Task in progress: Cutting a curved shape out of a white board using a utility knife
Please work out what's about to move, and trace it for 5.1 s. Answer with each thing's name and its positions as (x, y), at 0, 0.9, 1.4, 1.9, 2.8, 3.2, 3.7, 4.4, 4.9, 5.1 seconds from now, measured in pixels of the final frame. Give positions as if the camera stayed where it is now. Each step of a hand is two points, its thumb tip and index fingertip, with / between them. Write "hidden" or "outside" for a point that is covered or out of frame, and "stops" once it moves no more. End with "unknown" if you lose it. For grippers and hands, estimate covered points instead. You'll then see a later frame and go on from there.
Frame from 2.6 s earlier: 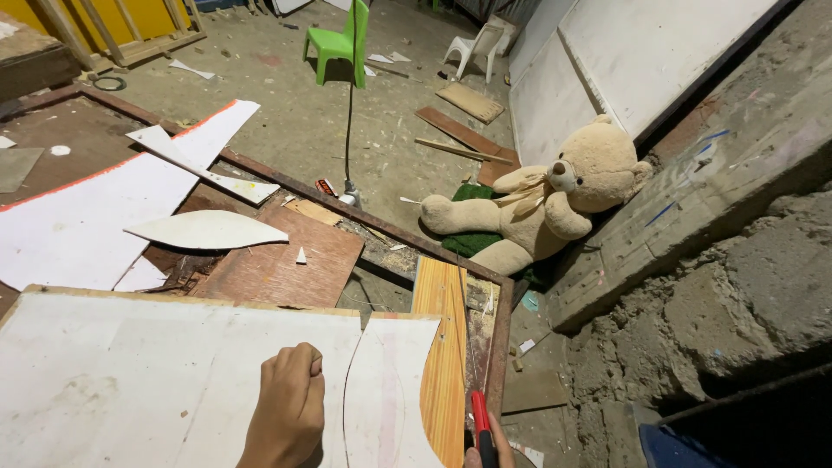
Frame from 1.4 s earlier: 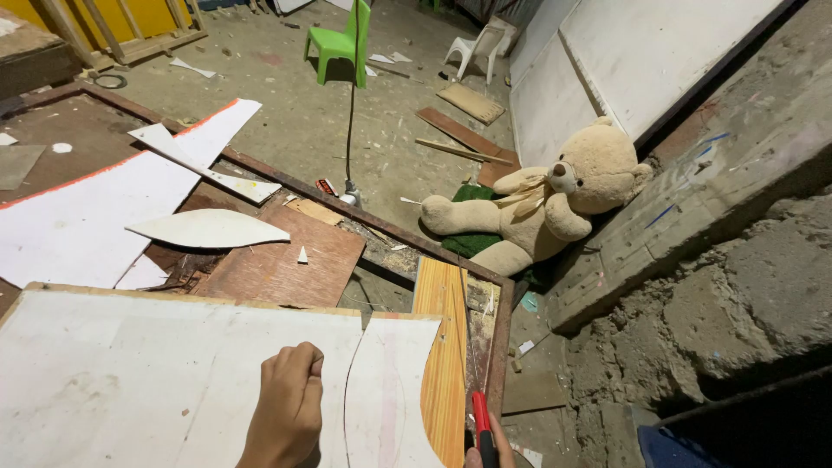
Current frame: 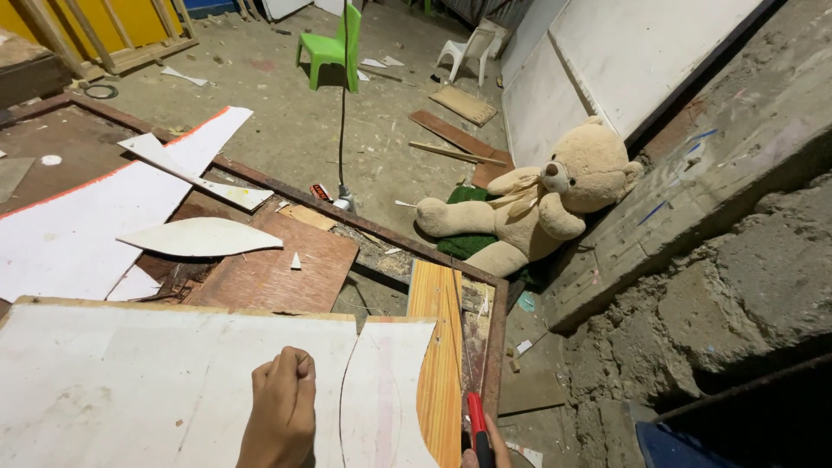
red-and-black handled hand saw: (473, 396) (473, 397) (435, 400) (415, 370) (399, 291) (402, 291) (403, 289) (401, 289) (404, 291) (402, 297)
left hand: (304, 378)/(305, 385) (308, 376)/(306, 384) (356, 392)/(353, 344) (349, 390)/(350, 346) (353, 394)/(351, 345) (350, 389)/(352, 346) (353, 377)/(358, 338) (347, 377)/(356, 339) (345, 393)/(352, 340) (340, 401)/(359, 355)
right hand: (467, 444)/(485, 415) (467, 443)/(487, 417) (437, 456)/(451, 413) (414, 419)/(422, 368) (409, 328)/(409, 291) stops

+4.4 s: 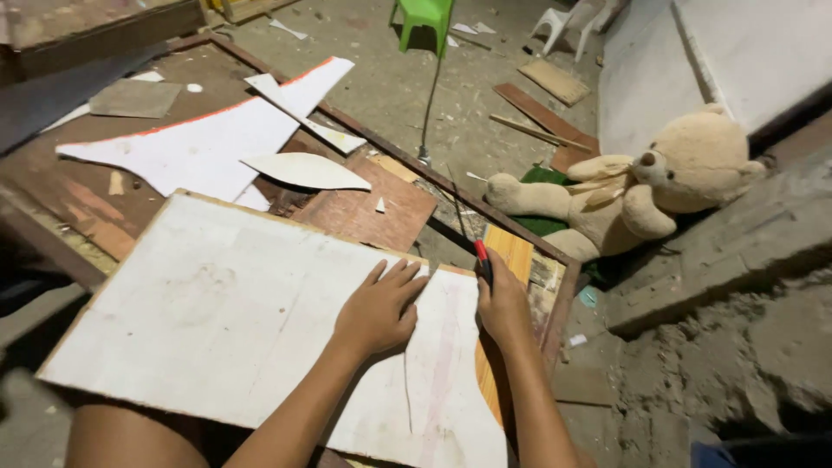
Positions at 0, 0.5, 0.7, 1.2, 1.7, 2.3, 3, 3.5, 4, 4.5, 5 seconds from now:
red-and-black handled hand saw: (477, 244) (480, 247) (477, 252) (490, 280) (499, 287) (469, 321) (486, 305) (531, 322) (533, 319) (527, 332) (532, 348)
left hand: (418, 310)/(430, 280) (415, 323)/(427, 280) (409, 330)/(431, 295) (421, 313)/(427, 279) (431, 306)/(429, 271) (430, 309)/(428, 271) (402, 286)/(396, 249) (399, 285)/(386, 248) (411, 291)/(403, 258) (410, 294)/(400, 255) (406, 282)/(392, 247)
right hand: (479, 283)/(487, 250) (482, 279)/(486, 248) (478, 283)/(482, 251) (493, 318)/(498, 279) (500, 324)/(511, 292) (469, 367)/(484, 335) (492, 348)/(505, 313) (550, 354)/(553, 328) (556, 349)/(552, 326) (560, 364)/(550, 335) (570, 379)/(555, 352)

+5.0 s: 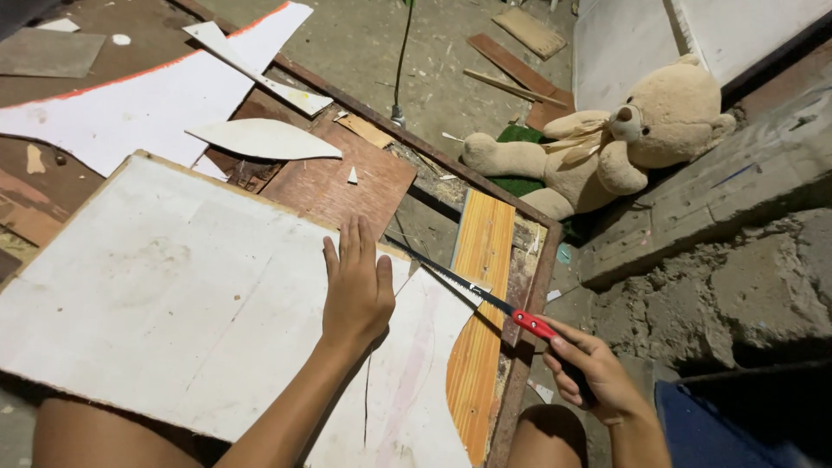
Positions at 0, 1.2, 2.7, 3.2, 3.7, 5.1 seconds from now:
red-and-black handled hand saw: (515, 315) (468, 397) (467, 387) (466, 388) (461, 382) (458, 379)
large white board with curved cut: (247, 319) (241, 308) (241, 308) (241, 306) stops
left hand: (384, 257)/(366, 219) (410, 284)/(390, 238) (407, 282)/(393, 246) stops
right hand: (553, 344)/(537, 316) (476, 453)/(483, 412) (477, 446)/(488, 406) (478, 442)/(485, 407) (471, 436)/(478, 399) (468, 432)/(475, 397)

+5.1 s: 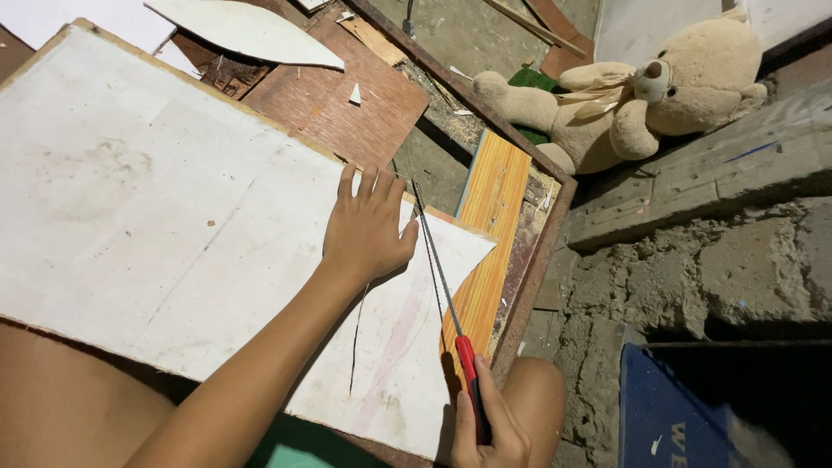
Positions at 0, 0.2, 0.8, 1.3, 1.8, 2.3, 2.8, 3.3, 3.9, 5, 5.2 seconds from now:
red-and-black handled hand saw: (462, 338) (462, 338) (465, 341) (478, 334) (468, 342) (466, 340) (465, 334) (455, 307) (433, 251) (489, 343) (484, 338)
large white board with curved cut: (218, 227) (219, 227) (220, 229) (223, 229) (226, 236) (226, 234) (228, 238) (226, 235) (218, 234) (233, 251) (225, 253)
left hand: (415, 223)/(401, 190) (415, 224)/(401, 188) (417, 223)/(401, 190) (416, 224)/(403, 188) (416, 225)/(401, 191) (418, 223)/(398, 194) (419, 224)/(401, 192) (417, 225)/(399, 190) (406, 221)/(407, 178) (304, 125)/(244, 88) (316, 132)/(255, 80)
right hand: (468, 393)/(479, 359) (468, 393)/(480, 359) (475, 397)/(486, 363) (486, 387)/(499, 351) (476, 395)/(487, 364) (474, 394)/(481, 360) (473, 388)/(484, 350) (463, 354)/(469, 315) (443, 285)/(447, 250) (490, 393)/(495, 388) (472, 394)/(477, 391)

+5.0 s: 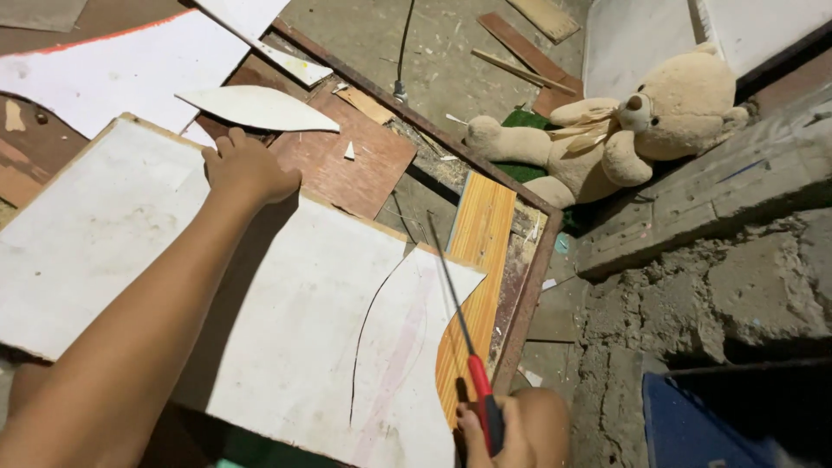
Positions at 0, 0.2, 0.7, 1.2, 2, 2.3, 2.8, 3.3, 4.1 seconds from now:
red-and-black handled hand saw: (473, 358) (466, 352) (487, 372) (487, 359) (483, 367) (488, 352) (489, 341) (475, 223) (443, 202)
large white board with curved cut: (241, 286) (233, 287) (236, 289) (235, 289) (222, 287) (214, 285) (212, 287) (213, 279) (212, 276)
yellow wood-grain plank: (481, 292) (481, 292) (481, 292) (481, 292) (481, 292) (481, 292) (439, 283) (442, 267) (446, 319)
left hand: (299, 172)/(249, 147) (309, 178)/(258, 139) (326, 174)/(276, 172) (324, 179)/(285, 201) (316, 173)/(303, 183) (327, 185)/(298, 194) (366, 233)/(355, 233) (385, 252)/(378, 235) (385, 245)/(375, 229)
right hand: (476, 405)/(482, 401) (457, 406)/(463, 403) (459, 414)/(471, 413) (465, 407)/(475, 405) (464, 418)/(474, 412) (467, 401)/(485, 391) (464, 390)/(472, 388) (461, 276)/(475, 264) (448, 239)/(455, 221)

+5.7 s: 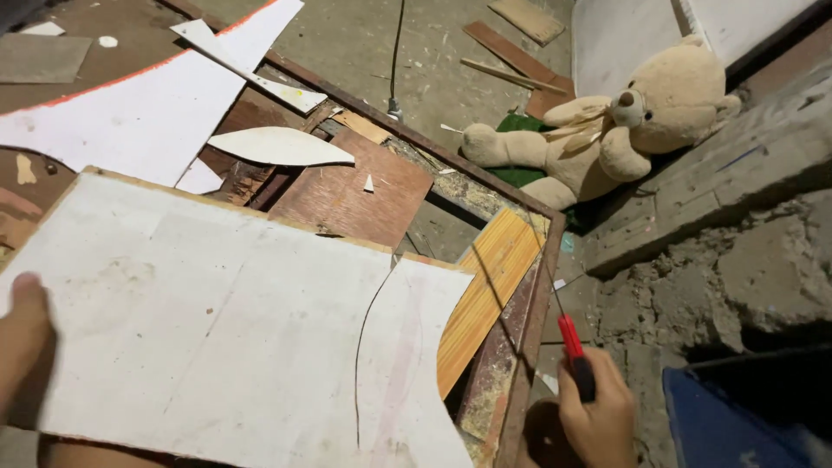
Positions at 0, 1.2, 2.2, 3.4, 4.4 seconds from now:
red-and-black handled hand saw: (564, 317) (466, 231) (476, 253) (582, 354) (524, 269)
large white board with curved cut: hidden (245, 307) (256, 302) (252, 316) (272, 277)
right hand: (559, 367)/(563, 356) (470, 282)/(486, 261) (471, 301)/(485, 283) (569, 409)/(577, 403) (510, 316)/(518, 300)

